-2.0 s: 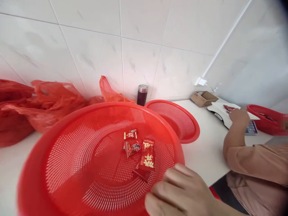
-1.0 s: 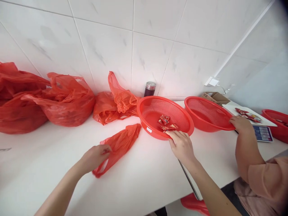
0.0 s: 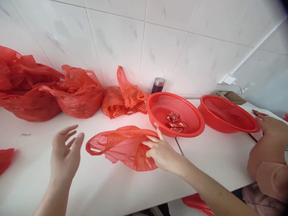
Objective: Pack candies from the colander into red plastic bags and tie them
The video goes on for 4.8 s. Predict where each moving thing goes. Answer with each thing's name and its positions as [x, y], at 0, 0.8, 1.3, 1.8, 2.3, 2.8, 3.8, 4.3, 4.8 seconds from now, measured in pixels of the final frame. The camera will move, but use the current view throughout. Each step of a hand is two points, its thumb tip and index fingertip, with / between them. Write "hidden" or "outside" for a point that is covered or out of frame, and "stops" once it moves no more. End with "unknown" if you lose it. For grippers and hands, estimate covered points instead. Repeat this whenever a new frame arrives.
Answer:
red plastic bag: [126, 148] [137, 156] [132, 150] [128, 150] [128, 145] [133, 146] [126, 142] [134, 143] [134, 142]
small red wrapped candies: [173, 117] [173, 117] [173, 117] [173, 117] [173, 117] [170, 117] [136, 136] [135, 144] [135, 144]
right hand: [155, 154]/[152, 162] [152, 156]/[141, 153] [153, 165]/[136, 148] [152, 159]/[137, 150] [166, 145]/[159, 150] [169, 119]/[167, 114] [136, 135]/[130, 130] [163, 114]/[164, 106] [167, 117]/[166, 116]

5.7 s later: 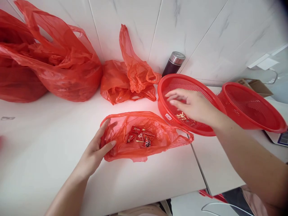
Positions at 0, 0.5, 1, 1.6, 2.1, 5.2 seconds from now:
red plastic bag: [142, 136] [142, 136] [135, 137] [140, 137] [135, 137] [104, 143]
long red candy packet with gold lettering: [183, 116] [182, 116] [141, 129] [142, 131] [142, 131] hidden
red wrapped candies: [190, 122] [190, 122] [190, 122] [174, 116] [166, 115] hidden
right hand: [172, 104]/[165, 98] [183, 120]/[179, 116] [147, 133]/[148, 121] [174, 123]/[168, 112] [163, 124]/[158, 105] unknown

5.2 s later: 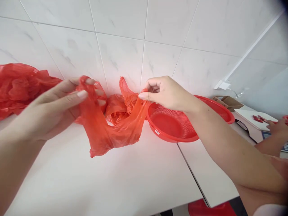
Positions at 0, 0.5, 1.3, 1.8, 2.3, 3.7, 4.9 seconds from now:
red plastic bag: [113, 129] [112, 145] [106, 138] [112, 136] [114, 139] [116, 141] [113, 141]
left hand: [89, 92]/[97, 88] [116, 107]/[103, 120] [98, 123]/[109, 120] [88, 135]/[92, 139] [108, 125]/[109, 127] [109, 131]/[106, 130] [98, 129]/[95, 129]
right hand: [139, 96]/[144, 100] [111, 112]/[115, 110] [105, 122]/[103, 126] [128, 120]/[131, 124] [119, 130]/[123, 128] [125, 134]/[127, 131] [135, 139]/[139, 145]

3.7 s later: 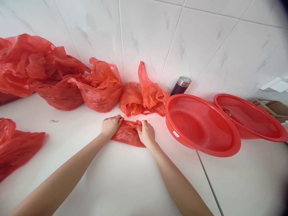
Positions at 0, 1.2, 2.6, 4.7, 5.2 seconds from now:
red plastic colander: [202, 125] [202, 125] [202, 125] [211, 124] [229, 118]
red plastic bag: [128, 133] [126, 134] [134, 157] hidden hidden
left hand: [122, 121]/[119, 120] [111, 117]/[108, 117] [134, 138]/[129, 139] [189, 133]/[175, 123] unknown
right hand: [138, 128]/[140, 125] [150, 137]/[153, 144] [149, 144]/[145, 136] unknown

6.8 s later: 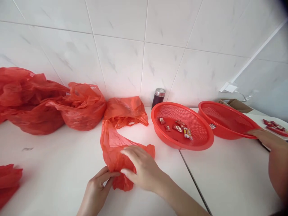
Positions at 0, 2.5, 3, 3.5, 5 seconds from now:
red plastic bag: [124, 155] [130, 159] [131, 158] [130, 157] [128, 165]
dark red candies with white label: [162, 121] [162, 121] [162, 120] [161, 113] [126, 162]
left hand: [114, 176]/[120, 177] [112, 155]/[125, 141] [111, 178]/[117, 156] [102, 152]/[94, 141] [104, 160]/[100, 146]
right hand: [125, 168]/[123, 153] [145, 171]/[134, 152] [162, 124]/[162, 115] [164, 117]/[161, 114] [177, 126]/[176, 118]

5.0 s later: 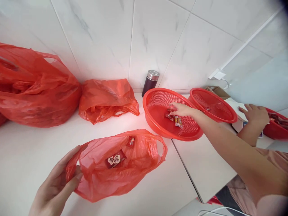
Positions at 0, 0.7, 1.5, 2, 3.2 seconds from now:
dark red wrapped candies: [170, 113] [172, 106] [125, 151] [127, 153] [127, 153]
red candy packet with gold pattern: hidden hidden [157, 124] [160, 120] [111, 179]
white and yellow wrapped candy: [178, 122] [178, 122] [178, 122] [178, 122] [163, 112]
left hand: [84, 167]/[77, 147] [84, 167]/[79, 147] [83, 172]/[78, 149] [83, 172]/[78, 148] [83, 177]/[74, 149]
right hand: [170, 115]/[169, 106] [169, 111]/[167, 106] [132, 155]/[123, 144] [159, 126]/[156, 122] [162, 125]/[159, 110]

